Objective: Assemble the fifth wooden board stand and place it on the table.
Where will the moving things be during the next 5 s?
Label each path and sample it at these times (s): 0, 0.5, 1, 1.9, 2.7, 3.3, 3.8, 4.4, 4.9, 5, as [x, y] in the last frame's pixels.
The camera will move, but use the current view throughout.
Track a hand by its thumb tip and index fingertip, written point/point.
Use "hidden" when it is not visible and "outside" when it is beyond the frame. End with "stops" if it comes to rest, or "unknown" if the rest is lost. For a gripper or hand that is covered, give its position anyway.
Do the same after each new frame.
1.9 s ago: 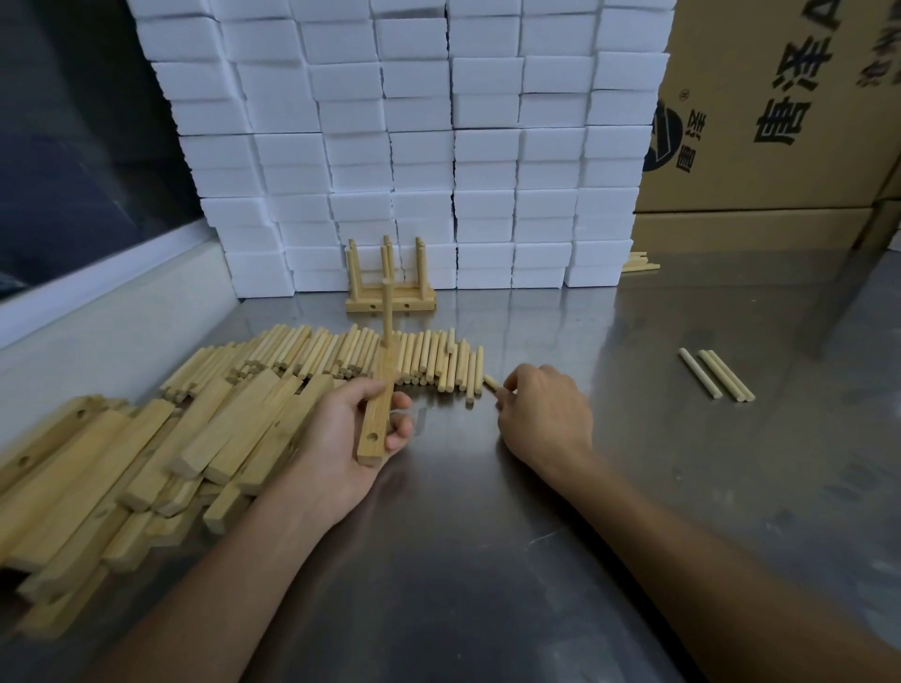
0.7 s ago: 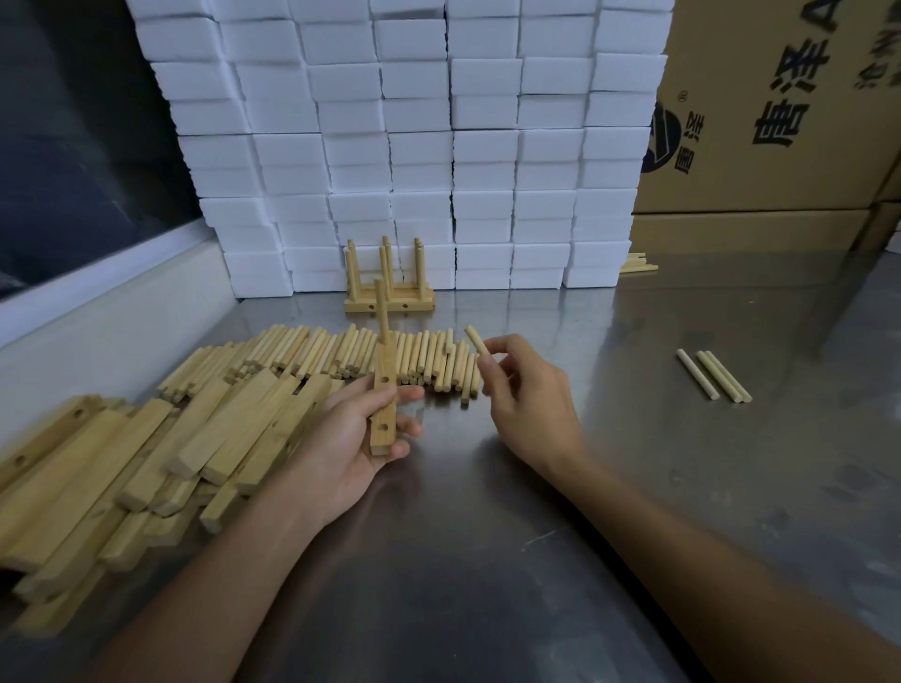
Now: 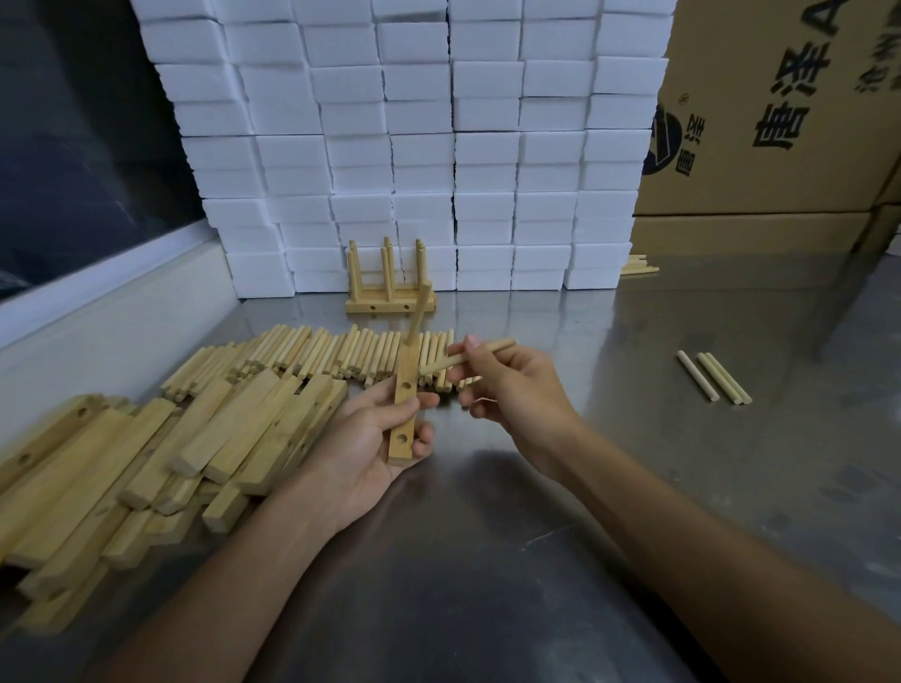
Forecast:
wooden stand bar with holes and peg: [405, 399] [413, 401] [413, 404] [413, 411] [395, 423] [392, 423] [393, 424] [388, 421] [375, 416] [374, 415]
wooden dowel: [467, 356] [447, 360] [421, 359] [423, 363] [395, 370] [392, 369] [394, 370] [386, 369] [368, 361] [367, 362]
wooden dowel: hidden hidden hidden hidden hidden [480, 372] [495, 387] [482, 358] [454, 380] [435, 392]
left hand: [421, 405]/[437, 380] [426, 409]/[447, 385] [429, 410]/[448, 393] [432, 413]/[450, 401] [397, 387]/[422, 386] [397, 385]/[421, 382] [395, 387]/[423, 383] [390, 384]/[418, 379] [374, 377]/[399, 372] [370, 378]/[398, 373]
right hand: [470, 335]/[450, 356] [437, 352]/[439, 376] [402, 354]/[427, 379] [409, 355]/[433, 384] [463, 328]/[461, 366] [478, 372]/[481, 381] [504, 389]/[510, 377] [475, 356]/[485, 366] [452, 362]/[440, 384] [433, 373]/[421, 397]

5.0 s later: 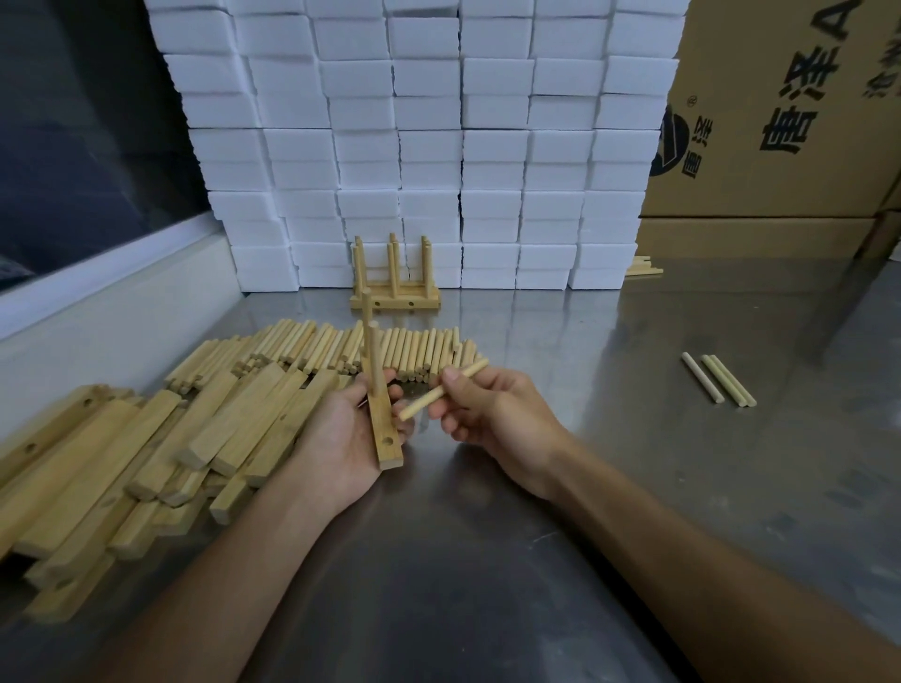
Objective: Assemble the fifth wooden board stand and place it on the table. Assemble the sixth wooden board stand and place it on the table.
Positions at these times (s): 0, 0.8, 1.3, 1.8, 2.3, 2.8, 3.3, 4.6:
wooden stand bar with holes and peg: [380, 411] [382, 415] [383, 416] [384, 416] [380, 403] [401, 359] [407, 308] [399, 308]
wooden dowel: [374, 358] [386, 360] [384, 361] [385, 362] [395, 354] [429, 316] [388, 274] [396, 275]
wooden dowel: [443, 389] [395, 409] [389, 406] [390, 417] [432, 388] [480, 344] [469, 276] [434, 277]
left hand: [377, 374]/[405, 369] [373, 382]/[412, 381] [382, 383]/[411, 390] [383, 383]/[414, 388] [362, 370]/[406, 380] [393, 374]/[395, 366] [396, 396]/[402, 400] [390, 393]/[388, 397]
right hand: [441, 370]/[429, 393] [381, 413]/[383, 422] [367, 423]/[385, 413] [369, 422]/[382, 422] [403, 395]/[413, 403] [449, 381]/[453, 383] [456, 308]/[460, 309] [493, 351]/[489, 352]

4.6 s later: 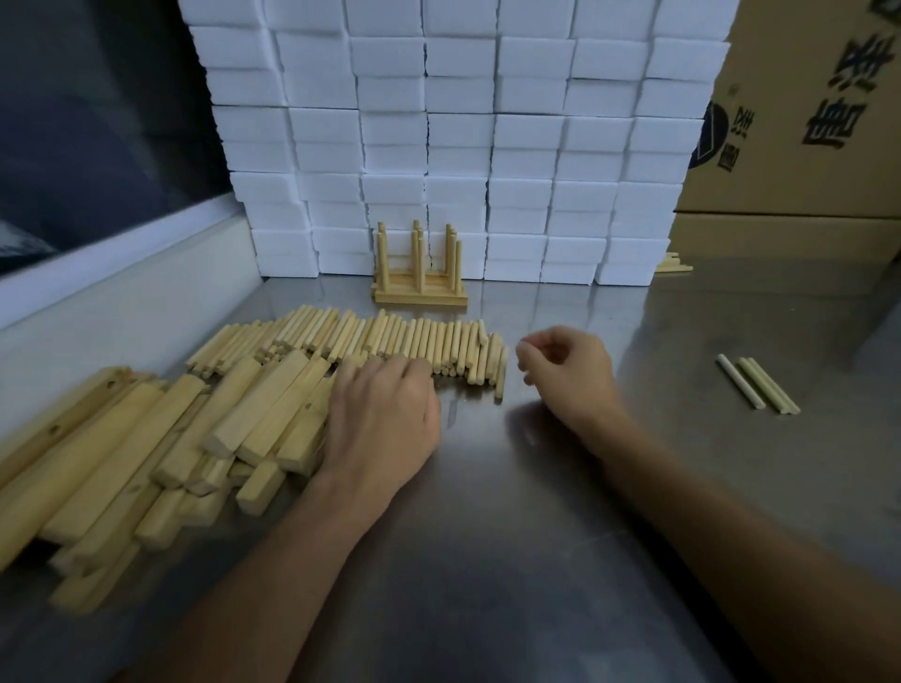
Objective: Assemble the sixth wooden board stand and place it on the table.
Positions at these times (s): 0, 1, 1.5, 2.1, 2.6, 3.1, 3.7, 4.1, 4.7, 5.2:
wooden stand bar with holes: [346, 391] [428, 400] [419, 400] [415, 400] [420, 401] [424, 402] [425, 402] [428, 403] [442, 405] [443, 396]
wooden dowel: hidden [506, 371] [504, 371] [529, 380] [542, 358] [542, 352] [541, 344] [542, 366] [504, 365] [506, 360]
left hand: [418, 386]/[416, 390] [442, 371]/[437, 360] [434, 374]/[445, 370] [426, 369]/[435, 369] [430, 370]/[437, 364] [437, 373]/[444, 365] [438, 373]/[444, 363] [446, 374]/[453, 361] [464, 380]/[469, 346] [466, 379]/[475, 341]
right hand: [523, 346]/[519, 347] [527, 363]/[525, 366] [483, 389]/[489, 364] [532, 381]/[542, 376] [521, 340]/[534, 366] [532, 344]/[531, 355] [543, 348]/[533, 337] [511, 351]/[530, 369] [503, 369]/[499, 361] [512, 360]/[509, 360]

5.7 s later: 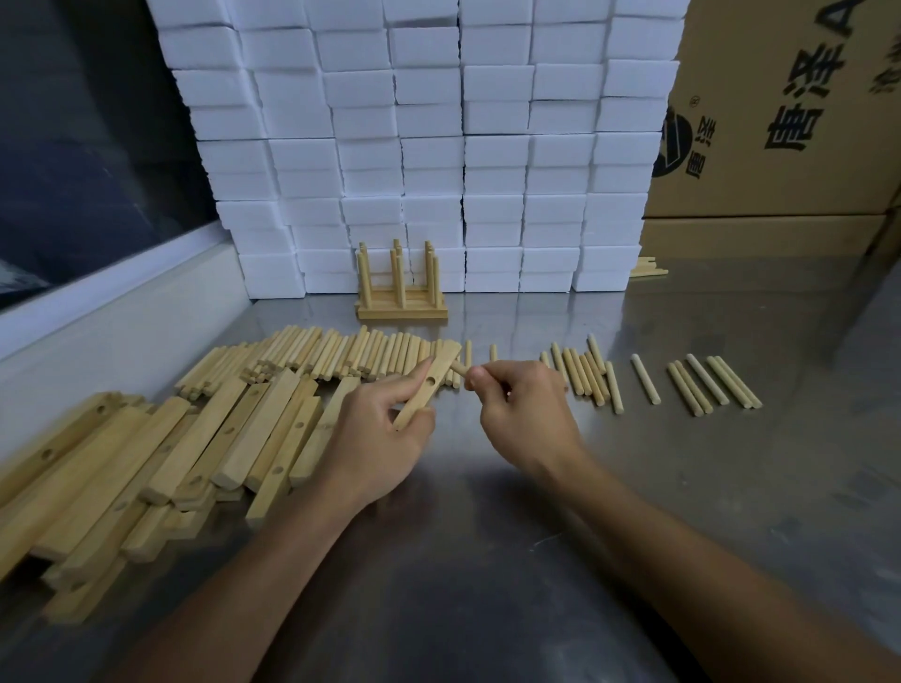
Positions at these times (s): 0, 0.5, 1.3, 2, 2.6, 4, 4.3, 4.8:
wooden stand bar with holes: [415, 406] [422, 406] [387, 409] [381, 409] [386, 396] [393, 392] [396, 392] [408, 392]
wooden dowel: [476, 376] [476, 376] [448, 359] [429, 344] [395, 309] [411, 310] [414, 311] [434, 311]
wooden dowel: [494, 359] [494, 359] [494, 359] [494, 359] [507, 390] [528, 372] [524, 362] [527, 381]
left hand: [429, 404]/[428, 349] [439, 405]/[438, 346] [400, 392]/[386, 355] [392, 381]/[386, 364] [381, 374]/[403, 369] [399, 393]/[405, 379] [402, 392]/[415, 383] [414, 393]/[425, 377]
right hand: [475, 365]/[463, 387] [476, 372]/[482, 387] [508, 344]/[495, 377] [489, 387]/[491, 358] [507, 384]/[519, 381] [520, 369]/[517, 362] [533, 357]/[521, 356] [494, 365]/[517, 381]

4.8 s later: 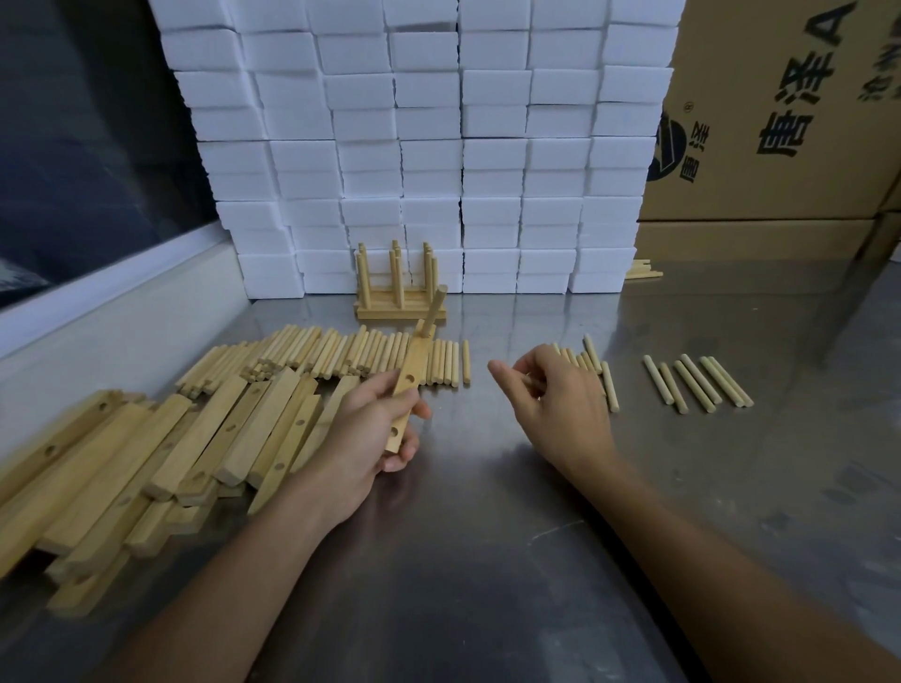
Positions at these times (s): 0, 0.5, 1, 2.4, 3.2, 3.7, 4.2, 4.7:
wooden stand bar with holes: [408, 390] [423, 390] [422, 379] [434, 381] [384, 387] [380, 386] [368, 387] [367, 392]
wooden dowel: [434, 311] [458, 320] [488, 347] [497, 365] [407, 313] [399, 307] [390, 308] [379, 308]
wooden dowel: [525, 379] [452, 391] [457, 391] [462, 397] [407, 351] [397, 349] [399, 354] [388, 349]
wooden dowel: hidden [556, 376] [556, 376] [556, 376] [550, 373] [501, 380] [521, 393] [509, 359]
left hand: [414, 391]/[424, 376] [430, 397]/[443, 386] [432, 395]/[428, 354] [436, 398]/[433, 358] [377, 376]/[395, 389] [380, 376]/[398, 380] [364, 359]/[388, 389] [359, 357]/[383, 394]
right hand: [493, 364]/[515, 380] [450, 395]/[442, 383] [454, 391]/[456, 394] [452, 389]/[451, 409] [550, 385]/[560, 404] [511, 404]/[512, 373] [476, 368]/[522, 415] [498, 363]/[504, 378]

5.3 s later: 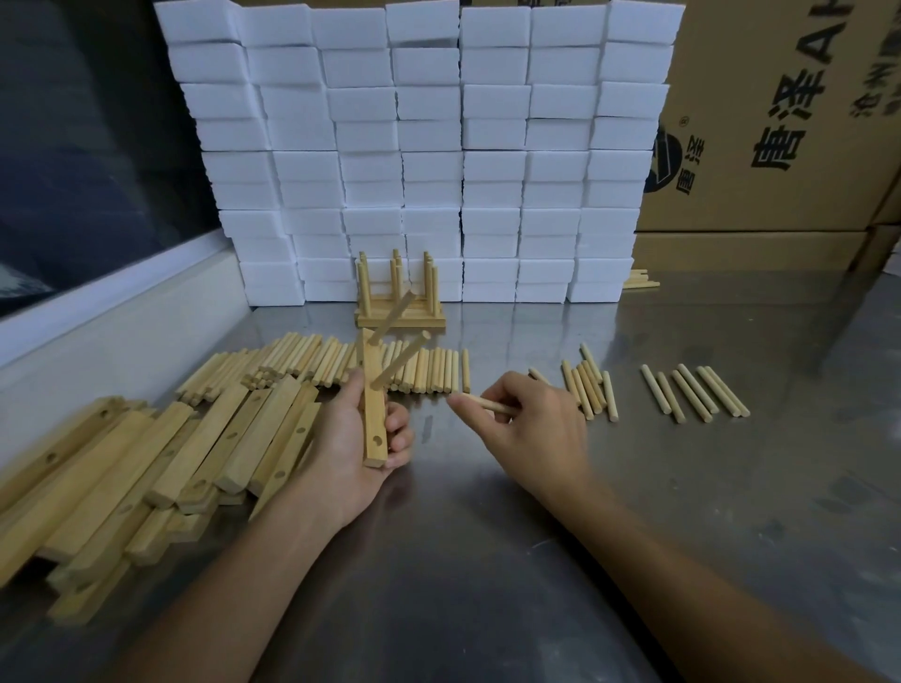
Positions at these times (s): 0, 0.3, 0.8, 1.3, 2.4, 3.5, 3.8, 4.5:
wooden stand bar with holes: [373, 400] [376, 400] [377, 403] [391, 396] [385, 401] [493, 351] [499, 339] [462, 331]
wooden dowel: [391, 318] [397, 321] [411, 331] [444, 342] [424, 333] [469, 296] [466, 301] [432, 295]
wooden dowel: [401, 360] [404, 361] [417, 374] [441, 392] [434, 379] [505, 311] [497, 302] [466, 297]
wooden dowel: [491, 406] [427, 429] [407, 449] [412, 453] [434, 439] [548, 327] [532, 304] [502, 300]
left hand: [365, 364]/[392, 401] [367, 366]/[407, 390] [370, 366]/[402, 390] [383, 367]/[409, 397] [376, 368]/[406, 375] [406, 413]/[410, 419] [417, 417]/[414, 427] [422, 417]/[420, 418]
right hand: [455, 393]/[487, 410] [405, 427]/[409, 427] [406, 452]/[393, 438] [416, 465]/[411, 450] [417, 419]/[443, 434] [524, 365]/[531, 364] [531, 337]/[532, 341] [506, 330]/[506, 327]

